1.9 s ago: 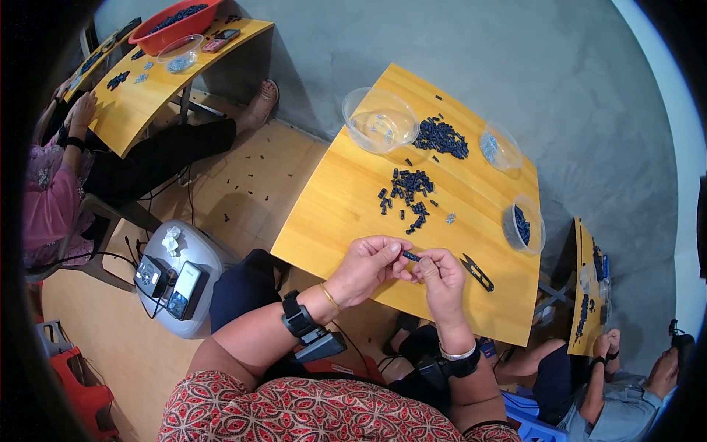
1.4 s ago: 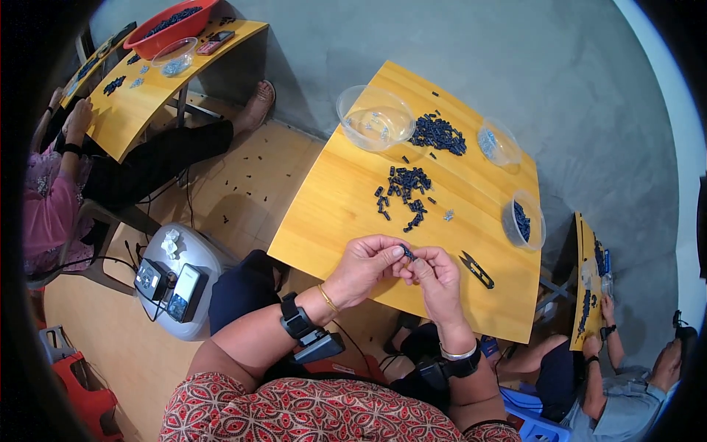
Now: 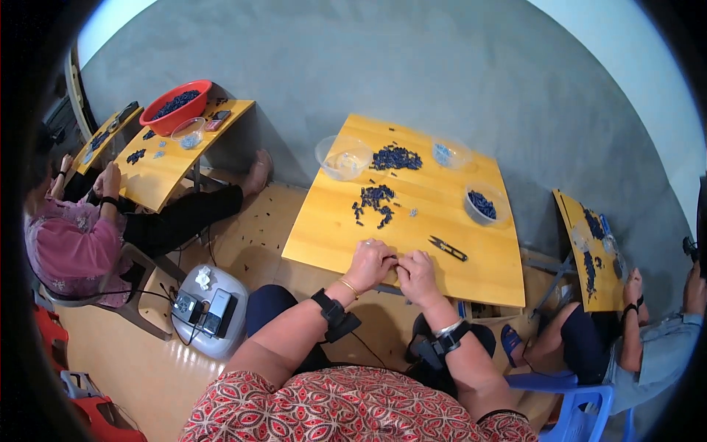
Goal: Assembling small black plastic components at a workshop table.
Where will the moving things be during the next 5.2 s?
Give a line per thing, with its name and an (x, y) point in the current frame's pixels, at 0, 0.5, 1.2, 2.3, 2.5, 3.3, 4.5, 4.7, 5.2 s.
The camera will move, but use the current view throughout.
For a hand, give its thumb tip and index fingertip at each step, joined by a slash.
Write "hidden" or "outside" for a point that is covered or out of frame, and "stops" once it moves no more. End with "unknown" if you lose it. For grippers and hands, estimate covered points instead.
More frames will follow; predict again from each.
small black plastic connector: (394, 260) (395, 261) (396, 262) hidden hidden hidden (424, 279) (424, 286) (422, 285)
left hand: (390, 263)/(389, 260) (391, 267)/(390, 267) (392, 266)/(390, 263) (394, 265)/(392, 268) (393, 266)/(392, 269) (389, 269)/(390, 270) (414, 275)/(413, 287) (410, 285)/(415, 292) (410, 289)/(411, 293)
right hand: (402, 267)/(400, 266) (399, 240)/(397, 237) (402, 270)/(402, 269) (405, 239)/(403, 238) (406, 237)/(404, 236) (401, 244)/(400, 249) (431, 283)/(435, 279) (431, 286)/(431, 282) (427, 289)/(428, 278)

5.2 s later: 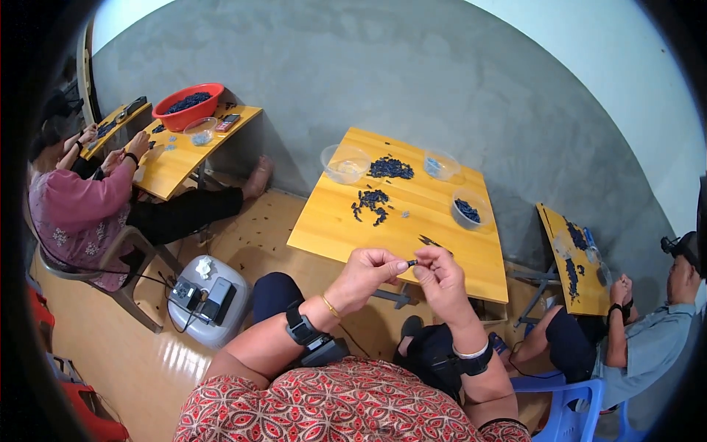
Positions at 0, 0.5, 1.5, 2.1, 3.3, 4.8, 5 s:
small black plastic connector: (412, 263) (482, 215) hidden hidden hidden hidden hidden
left hand: (402, 265)/(403, 270) (358, 255)/(357, 255) (356, 252)/(356, 250) (367, 245)/(369, 247) (368, 250)/(370, 250) (366, 244)/(369, 243) (373, 245)/(378, 244)
right hand: (417, 267)/(418, 258) (477, 221)/(479, 219) (359, 212)/(353, 210) (373, 249)/(370, 242) (412, 220)/(411, 217) (397, 239)/(398, 240) (404, 246)/(405, 245)

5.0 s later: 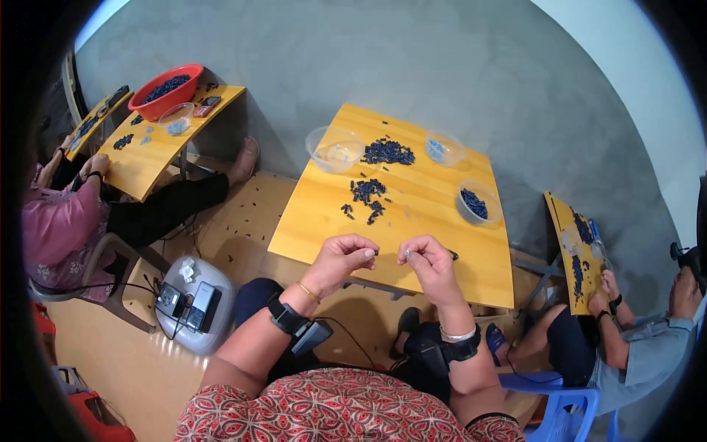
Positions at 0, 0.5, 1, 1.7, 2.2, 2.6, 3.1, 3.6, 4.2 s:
small black plastic connector: (376, 253) (404, 304) (402, 312) (392, 303) (393, 302) (388, 294) (393, 301) (392, 305) (391, 293)
tiny light blue insert: (408, 252) (417, 301) (416, 303) (414, 306) (401, 311) (413, 302) (402, 304) hidden hidden
left hand: (368, 252)/(373, 250) (394, 306)/(403, 300) (395, 313)/(401, 311) (379, 302)/(392, 295) (388, 310)/(398, 297) (384, 301)/(393, 292) (385, 308)/(392, 298) (384, 309)/(392, 304) (383, 299)/(387, 295)
right hand: (405, 257)/(406, 255) (421, 304)/(424, 302) (417, 319)/(414, 315) (415, 309)/(419, 305) (404, 310)/(405, 308) (416, 303)/(418, 300) (412, 307)/(410, 305) (406, 313)/(402, 310) (412, 313)/(403, 301)

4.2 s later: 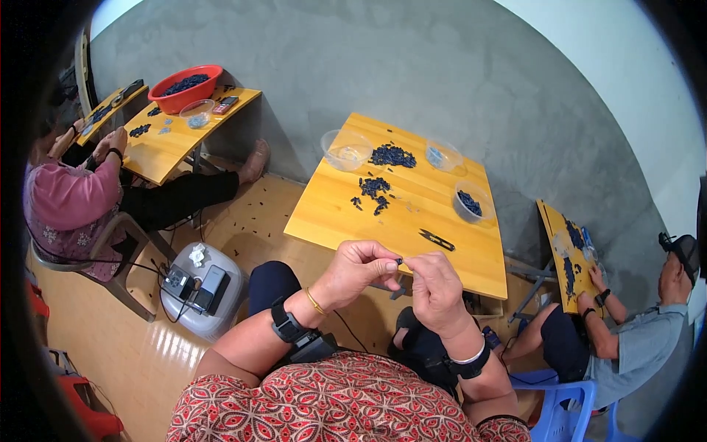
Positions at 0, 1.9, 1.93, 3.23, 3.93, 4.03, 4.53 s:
small black plastic connector: (399, 261) (344, 242) (345, 242) (410, 272) (407, 282) (406, 280) (400, 265)
left hand: (392, 265)/(396, 263) (338, 244)/(341, 245) (339, 244)/(342, 245) (401, 276)/(410, 271) (399, 282)/(406, 281) (400, 282)/(406, 282) (390, 267)/(394, 265)
right hand: (418, 277)/(411, 262) (361, 212)/(364, 210) (363, 212)/(366, 210) (432, 280)/(430, 274) (418, 284)/(417, 279) (414, 283)/(414, 278) (412, 264)/(411, 259)

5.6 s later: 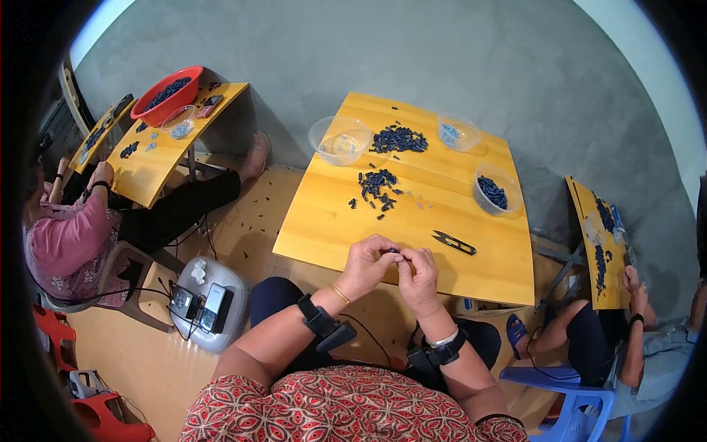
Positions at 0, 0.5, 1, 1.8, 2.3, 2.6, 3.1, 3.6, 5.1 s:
small black plastic connector: (394, 252) (396, 255) hidden hidden hidden hidden (413, 275) (424, 278) hidden
left hand: (394, 257)/(395, 252) (393, 261)/(393, 257) (389, 259)/(389, 260) (386, 259)/(387, 261) (390, 257)/(386, 260) (388, 240)/(384, 247) (399, 275)/(399, 282) (409, 280)/(411, 282) (398, 255)/(404, 258)
right hand: (399, 261)/(401, 257) (413, 247)/(412, 242) (399, 230)/(396, 225) (397, 232)/(394, 236) (399, 231)/(397, 234) (401, 254)/(404, 244) (421, 277)/(420, 271) (433, 285)/(436, 271) (401, 197)/(399, 191)

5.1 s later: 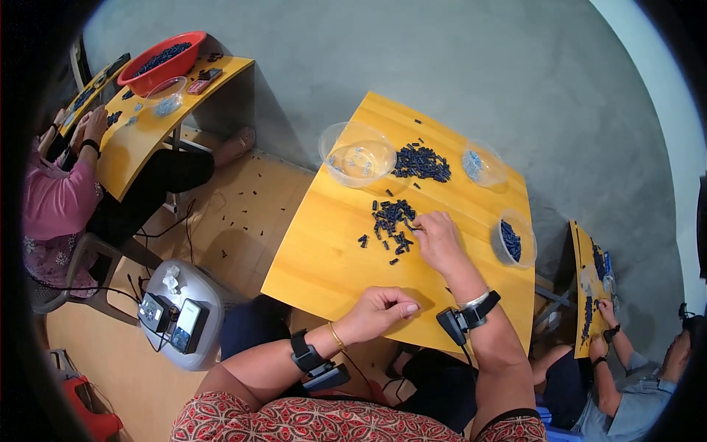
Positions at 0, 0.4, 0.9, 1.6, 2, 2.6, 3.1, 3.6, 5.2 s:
right hand: (418, 234)/(417, 227) (429, 222)/(426, 215) (421, 218)/(417, 210) (405, 220)/(403, 217) (402, 216)/(398, 211) (410, 226)/(409, 224) (406, 233)/(407, 230) (403, 231)/(404, 229) (452, 262)/(451, 259)

